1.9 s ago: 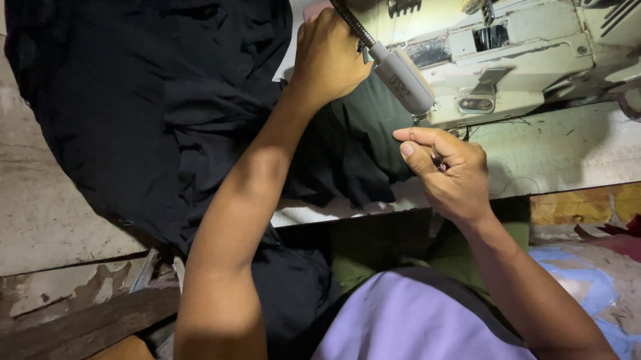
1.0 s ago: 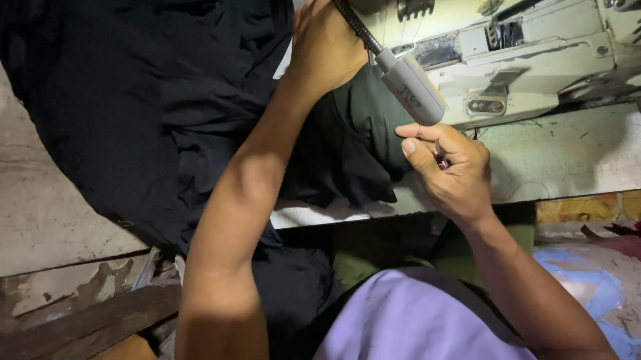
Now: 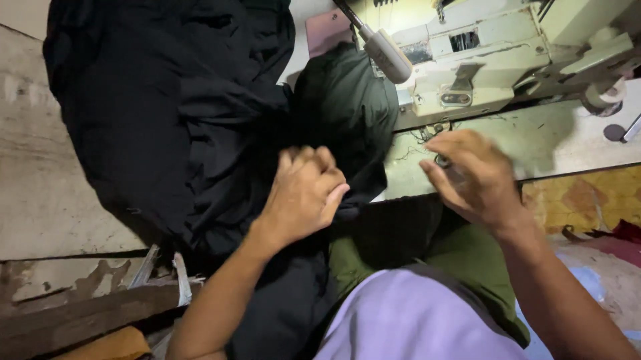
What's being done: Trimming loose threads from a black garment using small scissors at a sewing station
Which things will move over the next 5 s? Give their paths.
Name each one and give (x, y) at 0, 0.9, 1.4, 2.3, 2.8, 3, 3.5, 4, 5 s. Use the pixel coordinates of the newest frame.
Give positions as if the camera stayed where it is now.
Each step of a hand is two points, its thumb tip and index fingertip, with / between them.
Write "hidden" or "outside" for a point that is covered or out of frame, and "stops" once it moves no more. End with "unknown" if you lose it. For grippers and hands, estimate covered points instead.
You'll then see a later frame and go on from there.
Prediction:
black garment: (330, 125) (294, 151) (324, 135) (343, 93) (335, 90) (335, 84) (330, 74) (316, 91) (310, 120)
pink thread snips: (448, 163) (477, 156) stops
left hand: (347, 187)/(337, 188) (275, 140)/(268, 144) (368, 211)/(353, 190) (351, 119)/(366, 112) (356, 132)/(369, 110) (349, 118)/(362, 109) (347, 142)/(366, 96) (293, 87)/(277, 102) (314, 174)/(314, 182)
right hand: (426, 161)/(427, 149) (286, 235)/(297, 210) (374, 196)/(362, 195) (408, 196)/(405, 196) (395, 167)/(394, 164) (391, 161)/(390, 156) (387, 126)/(388, 123) (388, 99)/(395, 116) (352, 157)/(343, 147)

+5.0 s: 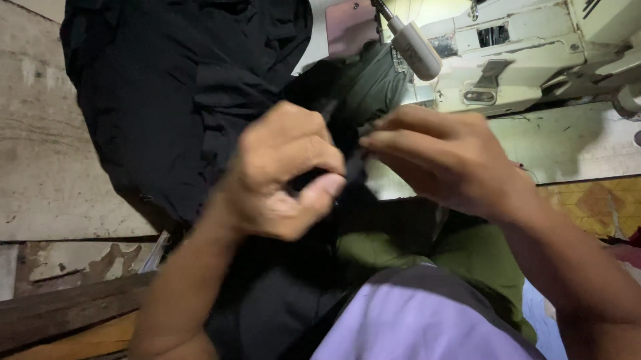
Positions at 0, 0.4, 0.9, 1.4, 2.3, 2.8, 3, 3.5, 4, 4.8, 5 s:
black garment: (335, 115) (357, 107) (363, 101) (355, 99) (328, 109) (345, 107) (360, 98) (356, 91) (350, 93) (342, 91) (341, 86)
left hand: (338, 171)/(337, 179) (374, 127)/(385, 124) (383, 126)/(387, 129) (372, 103)/(383, 100) (293, 91)/(290, 101) (402, 178)/(420, 130) (364, 123)/(381, 119) (372, 106)/(380, 108) (354, 116)/(371, 111) (362, 133)/(365, 92) (359, 113)/(339, 117)
right hand: (375, 155)/(366, 144) (431, 189)/(430, 192) (432, 197)/(432, 197) (421, 155)/(421, 155) (408, 102)/(412, 111) (415, 179)/(398, 173) (427, 187)/(415, 178) (424, 170)/(412, 160) (413, 147)/(407, 136) (408, 110)/(402, 107) (405, 103)/(399, 100)

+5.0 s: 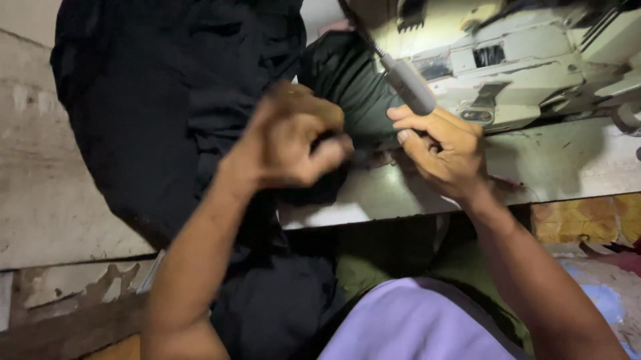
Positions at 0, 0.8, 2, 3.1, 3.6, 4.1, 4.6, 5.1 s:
black garment: (335, 105) (345, 146) (338, 103) (342, 142) stops
pink thread snips: (505, 182) (505, 182) (505, 182) (505, 182) (505, 182) (478, 169) (483, 164) (418, 129)
left hand: (353, 142)/(333, 146) (403, 251)/(407, 191) (341, 152)/(374, 129) (379, 223)/(379, 218) unknown
right hand: (400, 129)/(393, 126) (417, 236)/(410, 224) (405, 168)/(402, 161) (412, 213)/(403, 205) (530, 175)/(540, 169) (484, 182)/(487, 167) (501, 170)/(495, 160) (424, 141)/(434, 122)

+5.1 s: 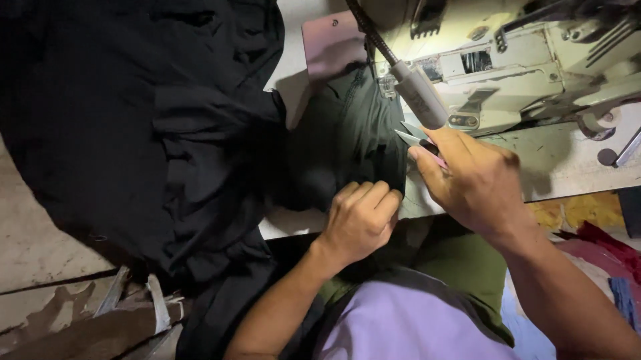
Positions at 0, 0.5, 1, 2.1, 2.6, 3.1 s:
pink thread snips: (423, 144) (407, 147) (409, 151) (451, 181) (478, 169) (441, 150)
left hand: (392, 203)/(387, 209) (379, 201)/(391, 199) (383, 195)/(390, 195) (386, 156)/(375, 122) (369, 118)/(365, 134) (361, 136)/(363, 145)
right hand: (416, 149)/(425, 130) (410, 159)/(409, 152) (415, 157)/(410, 151) (435, 168)/(429, 160) (435, 158)/(437, 152) (406, 135)/(408, 137)

